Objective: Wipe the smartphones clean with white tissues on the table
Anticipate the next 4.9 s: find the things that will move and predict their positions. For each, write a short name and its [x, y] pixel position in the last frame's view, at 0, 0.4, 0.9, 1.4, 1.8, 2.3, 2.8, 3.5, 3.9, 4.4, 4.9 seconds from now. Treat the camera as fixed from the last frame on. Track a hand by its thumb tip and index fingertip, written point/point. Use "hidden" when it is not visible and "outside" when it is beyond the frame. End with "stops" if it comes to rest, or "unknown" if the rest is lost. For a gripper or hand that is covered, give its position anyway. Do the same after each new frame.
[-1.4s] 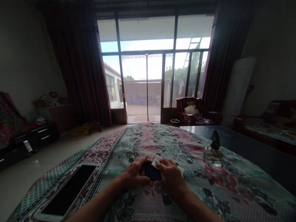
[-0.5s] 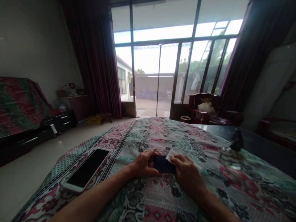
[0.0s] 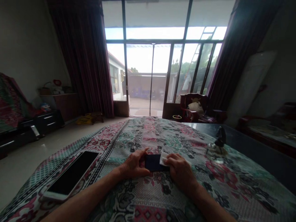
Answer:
dark smartphone with red edge: [156, 163] [164, 161] [157, 162] [158, 163] [158, 160] [152, 158] [154, 156] [154, 157] [157, 155] [154, 157] [160, 155]
white wiping tissue: [165, 159] [155, 158] [167, 152] [155, 155] [171, 153] [160, 153] [161, 158] [166, 152] [154, 155] [168, 151] [154, 156]
left hand: [148, 173]/[149, 148] [146, 172]/[148, 147] [147, 170]/[147, 145] [147, 170]/[148, 145] [145, 167]/[147, 146] [143, 165]/[145, 145] [143, 164]/[144, 144] [143, 164]/[144, 145] [144, 163]/[144, 143] [144, 164]/[144, 144] [146, 167]/[145, 145]
right hand: [171, 162]/[165, 166] [159, 169]/[149, 164] [168, 160]/[161, 155] [158, 166]/[149, 161] [173, 161]/[165, 155] [164, 162]/[156, 157] [162, 169]/[153, 164] [169, 159]/[162, 153] [152, 169]/[145, 158] [168, 159]/[162, 152] [152, 170]/[145, 159]

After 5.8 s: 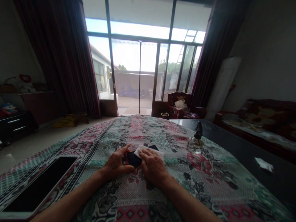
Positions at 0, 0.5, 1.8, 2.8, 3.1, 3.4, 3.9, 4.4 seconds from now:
dark smartphone with red edge: [137, 158] [148, 150] [142, 158] [147, 155] [144, 162] [144, 161] [142, 162] [146, 154]
white wiping tissue: [142, 150] [140, 155] [144, 153] [147, 165] [152, 150] [152, 145] [145, 147] [140, 156]
left hand: [132, 167]/[132, 144] [139, 170]/[133, 145] [137, 173]/[135, 163] [135, 171]/[137, 164] [137, 172]/[137, 163] [137, 171]/[138, 163] [133, 170]/[138, 163] [132, 171]/[135, 157]
right hand: [143, 161]/[138, 153] [139, 166]/[133, 159] [143, 158]/[138, 156] [149, 175]/[141, 170] [154, 157]/[149, 154] [153, 148]/[149, 147] [146, 154]/[142, 151] [143, 161]/[137, 163]

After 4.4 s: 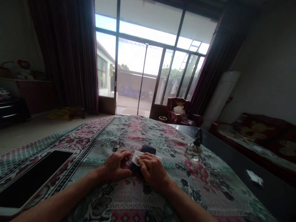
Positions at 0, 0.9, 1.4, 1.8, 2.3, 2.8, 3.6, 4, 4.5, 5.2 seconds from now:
dark smartphone with red edge: [145, 156] [141, 164] [140, 165] [141, 165] [142, 164] [140, 164] [140, 162] [145, 153] [140, 160] [139, 162]
white wiping tissue: [139, 157] [148, 149] [146, 150] [144, 153] [153, 149] [151, 152] [151, 149] [138, 157] [150, 148] [151, 152]
left hand: [128, 173]/[133, 158] [131, 173]/[135, 164] [132, 172]/[137, 162] [132, 172]/[137, 164] [132, 171]/[136, 162] [136, 178]/[137, 160] [135, 176]/[135, 159] [136, 175]/[133, 162] [136, 175]/[137, 153] [125, 174]/[136, 154]
right hand: [142, 163]/[135, 165] [149, 153]/[144, 152] [147, 156]/[142, 155] [146, 157]/[141, 159] [155, 151]/[151, 151] [152, 157]/[148, 158] [152, 154]/[148, 153] [142, 165]/[135, 164] [153, 154]/[149, 150] [156, 156]/[151, 153]

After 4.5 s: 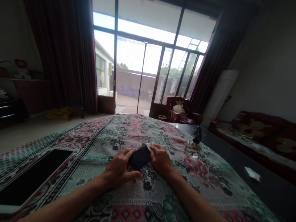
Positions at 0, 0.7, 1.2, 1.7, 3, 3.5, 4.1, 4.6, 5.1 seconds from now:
dark smartphone with red edge: [140, 158] [139, 160] [143, 163] [137, 163] [132, 162] [133, 160] [134, 161] stops
white wiping tissue: [150, 146] [151, 149] [151, 149] [150, 151] [156, 157] [151, 161] [151, 162] [151, 164] [152, 166]
left hand: [136, 172]/[137, 151] [126, 171]/[136, 152] [140, 173]/[140, 151] [134, 172]/[141, 151] [129, 172]/[137, 152] stops
right hand: [152, 151]/[149, 148] [156, 154]/[151, 151] [156, 153]/[151, 150] [156, 156]/[150, 153] [159, 156]/[153, 154] [152, 156]/[146, 153] [152, 156]/[147, 154] [152, 157]/[146, 156] [152, 158]/[146, 157]

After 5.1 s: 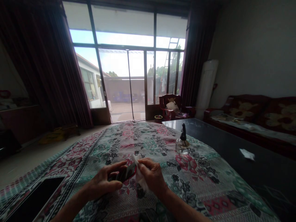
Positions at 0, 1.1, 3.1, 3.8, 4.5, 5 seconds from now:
dark smartphone with red edge: [124, 173] [116, 169] [117, 175] stops
white wiping tissue: [140, 173] [145, 166] [138, 168] [131, 169] [134, 173] [134, 173]
left hand: [119, 183]/[127, 162] [119, 174]/[118, 160] [115, 189]/[124, 168] [116, 186]/[124, 169] [117, 188]/[125, 170] [116, 188]/[125, 169]
right hand: [140, 165]/[134, 166] [146, 157]/[143, 156] [139, 162]/[135, 161] [130, 171]/[125, 169] [132, 169]/[127, 169] [132, 169]/[127, 169]

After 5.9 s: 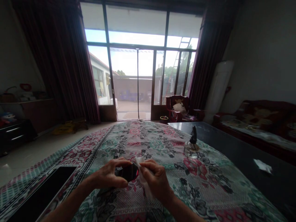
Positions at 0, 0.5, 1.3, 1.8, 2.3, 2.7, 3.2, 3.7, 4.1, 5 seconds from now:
dark smartphone with red edge: [127, 172] [121, 164] [117, 172] [134, 168] [140, 165] [140, 163] [141, 165] [144, 163] [153, 154] [170, 154]
white wiping tissue: [143, 175] [136, 171] [138, 217] stops
left hand: [125, 184]/[133, 167] [126, 173]/[127, 161] [121, 163]/[119, 165] [126, 167]/[132, 163] [131, 167]/[133, 159] [129, 166]/[130, 159] [122, 165]/[123, 160] [122, 166]/[124, 161] [123, 165]/[125, 161] [124, 166]/[127, 162]
right hand: [141, 168]/[136, 167] [139, 178]/[133, 179] [134, 176]/[133, 175] [143, 163]/[141, 156] [134, 180]/[142, 157] [133, 180]/[144, 158] [138, 179]/[145, 159] [144, 174]/[149, 156] [160, 160]/[161, 151] [171, 163]/[170, 153]

